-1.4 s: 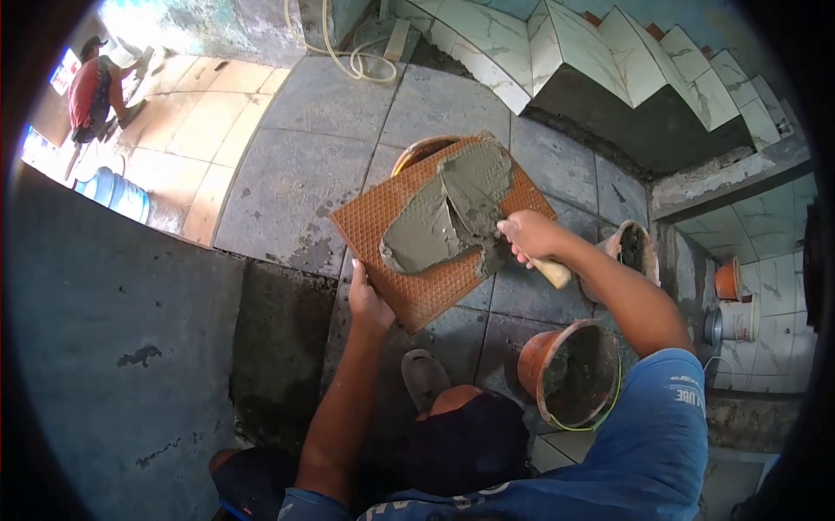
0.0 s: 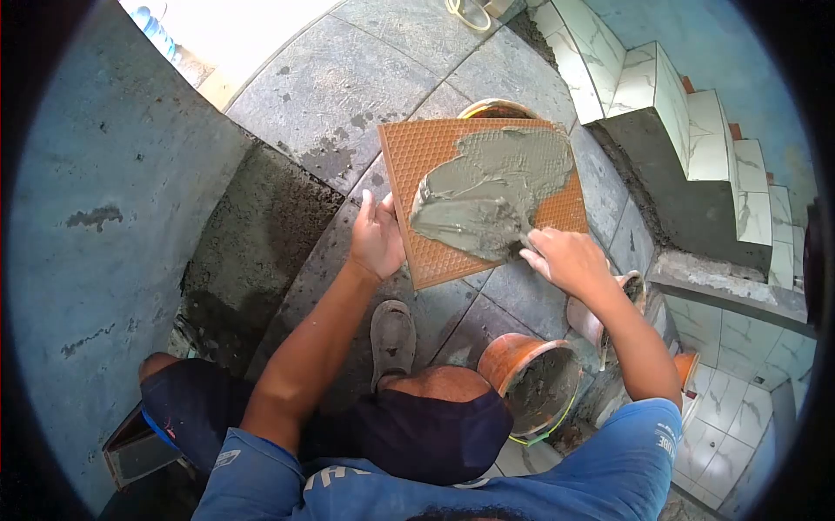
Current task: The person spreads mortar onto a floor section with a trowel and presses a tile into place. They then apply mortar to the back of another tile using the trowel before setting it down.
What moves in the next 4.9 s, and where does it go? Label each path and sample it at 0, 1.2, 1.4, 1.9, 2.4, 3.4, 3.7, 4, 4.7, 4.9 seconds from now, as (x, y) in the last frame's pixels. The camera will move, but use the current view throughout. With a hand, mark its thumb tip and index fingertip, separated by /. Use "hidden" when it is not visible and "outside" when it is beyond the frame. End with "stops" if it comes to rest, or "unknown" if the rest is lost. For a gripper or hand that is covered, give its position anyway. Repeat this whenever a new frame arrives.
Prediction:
trowel with wooden handle: (502, 232) (541, 194) (561, 193) (508, 190) (488, 203) (521, 258) (512, 266) (554, 247) (567, 246) (590, 228)
right hand: (528, 256)/(544, 247) (552, 206)/(562, 214) (570, 207)/(576, 217) (520, 198)/(527, 215) (508, 210)/(521, 219) (543, 283)/(555, 277) (527, 297)/(539, 292) (566, 271)/(577, 273) (579, 259)/(578, 275) (597, 235)/(595, 251)

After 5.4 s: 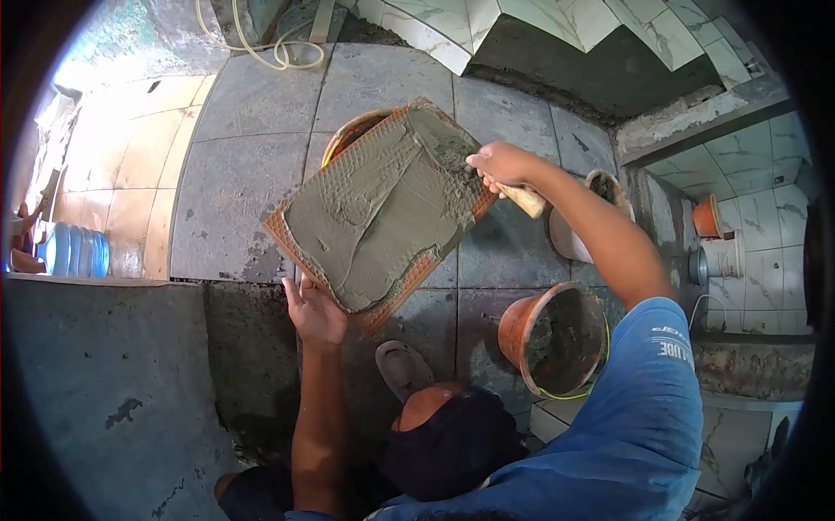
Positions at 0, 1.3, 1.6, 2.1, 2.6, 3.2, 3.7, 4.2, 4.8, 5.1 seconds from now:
rectangular ceramic tile with brown back and dark face: hidden (387, 210) (384, 212) (378, 221) (373, 218) (369, 222) (369, 222) (370, 222) (375, 217) (385, 214)
trowel with wooden handle: (467, 159) (495, 214) (458, 257) (423, 323) (439, 296) (359, 258) (354, 240) (388, 261) (424, 284) (450, 224)
right hand: (467, 159)/(481, 177) (508, 218)/(518, 233) (473, 264)/(487, 275) (438, 325)/(461, 331) (459, 296)/(475, 308) (384, 265)/(404, 253) (370, 238)/(390, 230) (406, 259)/(424, 248) (449, 306)/(466, 294) (468, 245)/(485, 243)

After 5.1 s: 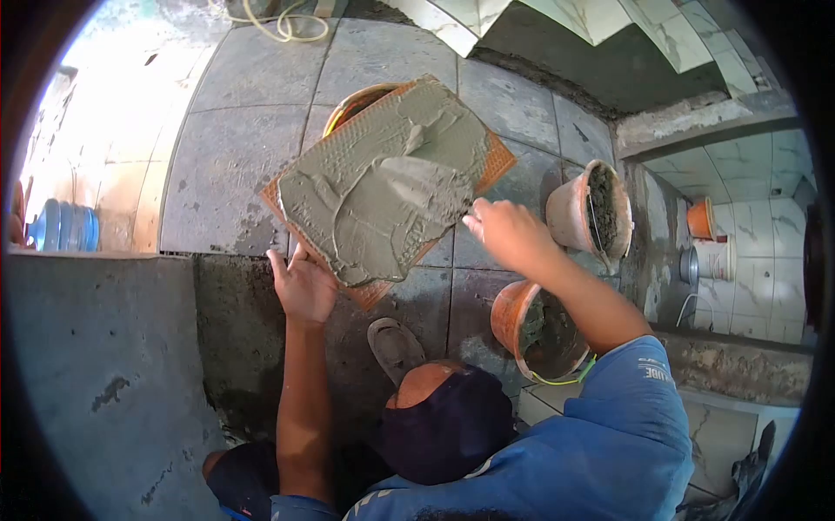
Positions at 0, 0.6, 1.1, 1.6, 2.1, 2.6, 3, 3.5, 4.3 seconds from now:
trowel with wooden handle: (454, 199) (530, 201) (524, 164) (505, 110) (470, 102) (431, 173) (443, 145) (448, 265) (470, 304)
left hand: (268, 250)/(317, 224) (296, 243)/(316, 221) stops
right hand: (471, 222)/(488, 221) (545, 214)/(552, 222) (541, 172)/(552, 178) (516, 115)/(530, 122) (484, 106)/(497, 113) (437, 178)/(454, 188) (456, 160)/(471, 163) (471, 285)/(485, 285) (498, 323)/(513, 316)

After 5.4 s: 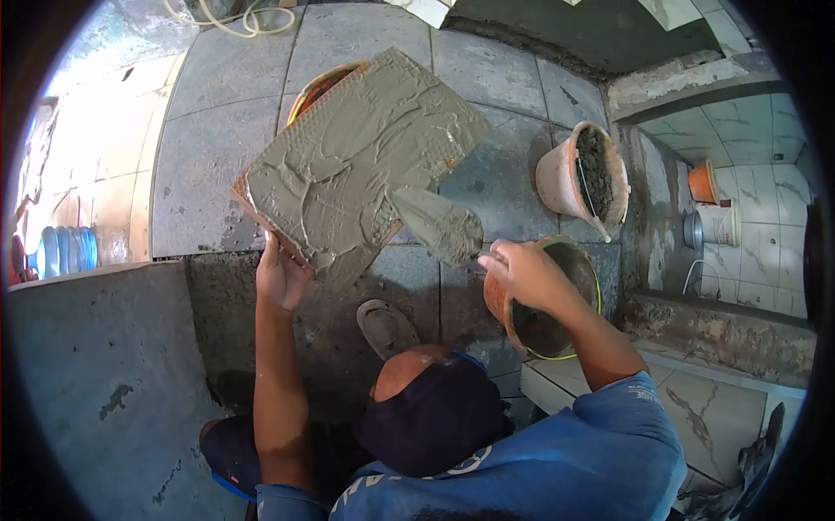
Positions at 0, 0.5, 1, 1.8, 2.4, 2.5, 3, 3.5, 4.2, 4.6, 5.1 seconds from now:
rectangular ceramic tile with brown back and dark face: (360, 164) (357, 163) (363, 162) (375, 161) (378, 163) (374, 164) (370, 161) (373, 165) (357, 166) (356, 167) (363, 164)
trowel with wooden handle: (463, 242) (472, 206) (560, 130) (531, 348) (520, 419) (547, 367) (475, 204) (426, 233) (584, 289) (557, 313) (562, 327)
right hand: (487, 257)/(502, 260) (490, 232)/(506, 228) (567, 157)/(581, 157) (538, 351)/(527, 370) (541, 422)/(529, 446) (555, 391)/(543, 409) (465, 218)/(454, 231) (422, 259)/(416, 275) (552, 326)/(548, 324) (563, 336)/(576, 336) (360, 307)/(346, 289)

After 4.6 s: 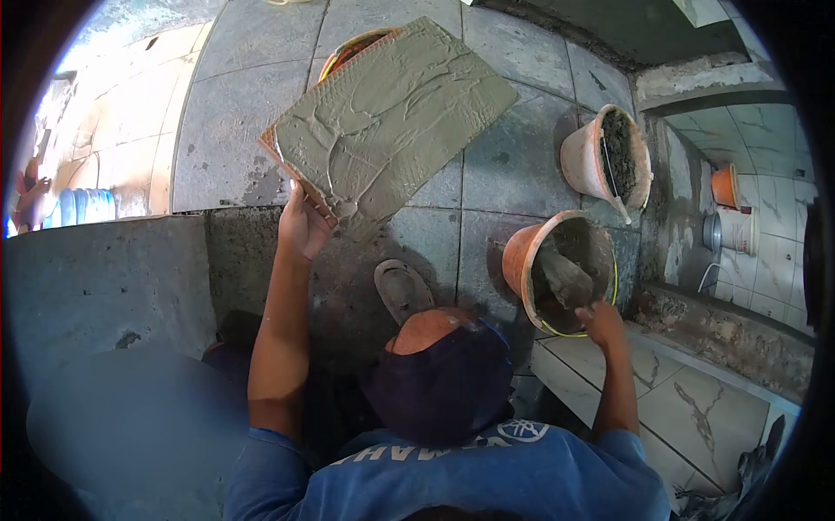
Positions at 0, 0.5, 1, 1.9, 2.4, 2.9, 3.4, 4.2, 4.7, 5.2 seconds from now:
rectangular ceramic tile with brown back and dark face: (385, 124) (392, 120) (399, 116) (400, 113) (386, 115) (372, 116) (387, 111) (347, 137) (278, 194) (287, 192)
left hand: (298, 181)/(323, 170) (291, 184)/(317, 170) (298, 178)/(323, 163) (300, 180)/(325, 162) (294, 180)/(321, 166) (269, 189)/(300, 172) (273, 167)/(302, 153) (203, 175)/(228, 154) (96, 213)/(135, 186) (111, 173)/(149, 166)
right hand: (578, 312)/(591, 314) (381, 253)/(368, 238) (440, 179)/(437, 185) (624, 186)/(635, 180) (559, 128)/(573, 104) (291, 198)/(292, 186) (287, 175)/(299, 133) (515, 78)/(511, 87) (468, 130)/(440, 152) (465, 163)/(458, 127)

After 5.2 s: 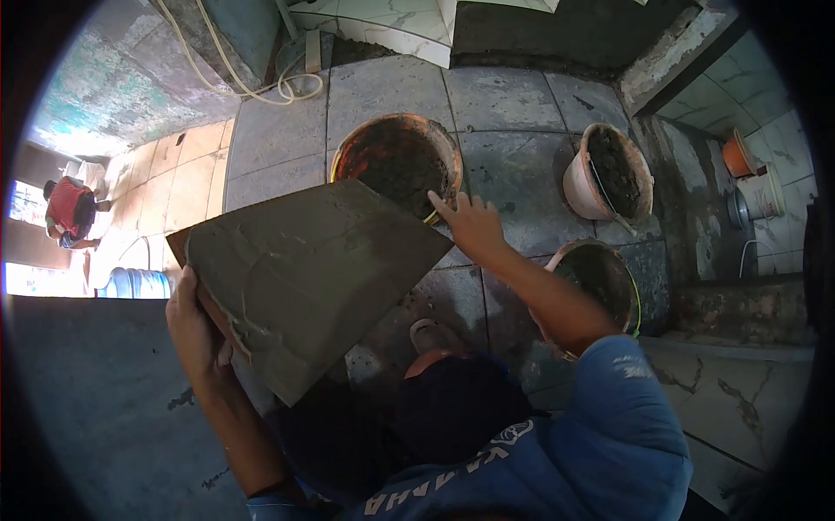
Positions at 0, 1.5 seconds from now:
rectangular ceramic tile with brown back and dark face: (309, 274) (326, 207)
left hand: (186, 266)/(211, 261) (332, 221)/(344, 216)
right hand: (458, 225)/(445, 195) (378, 158)/(403, 125)

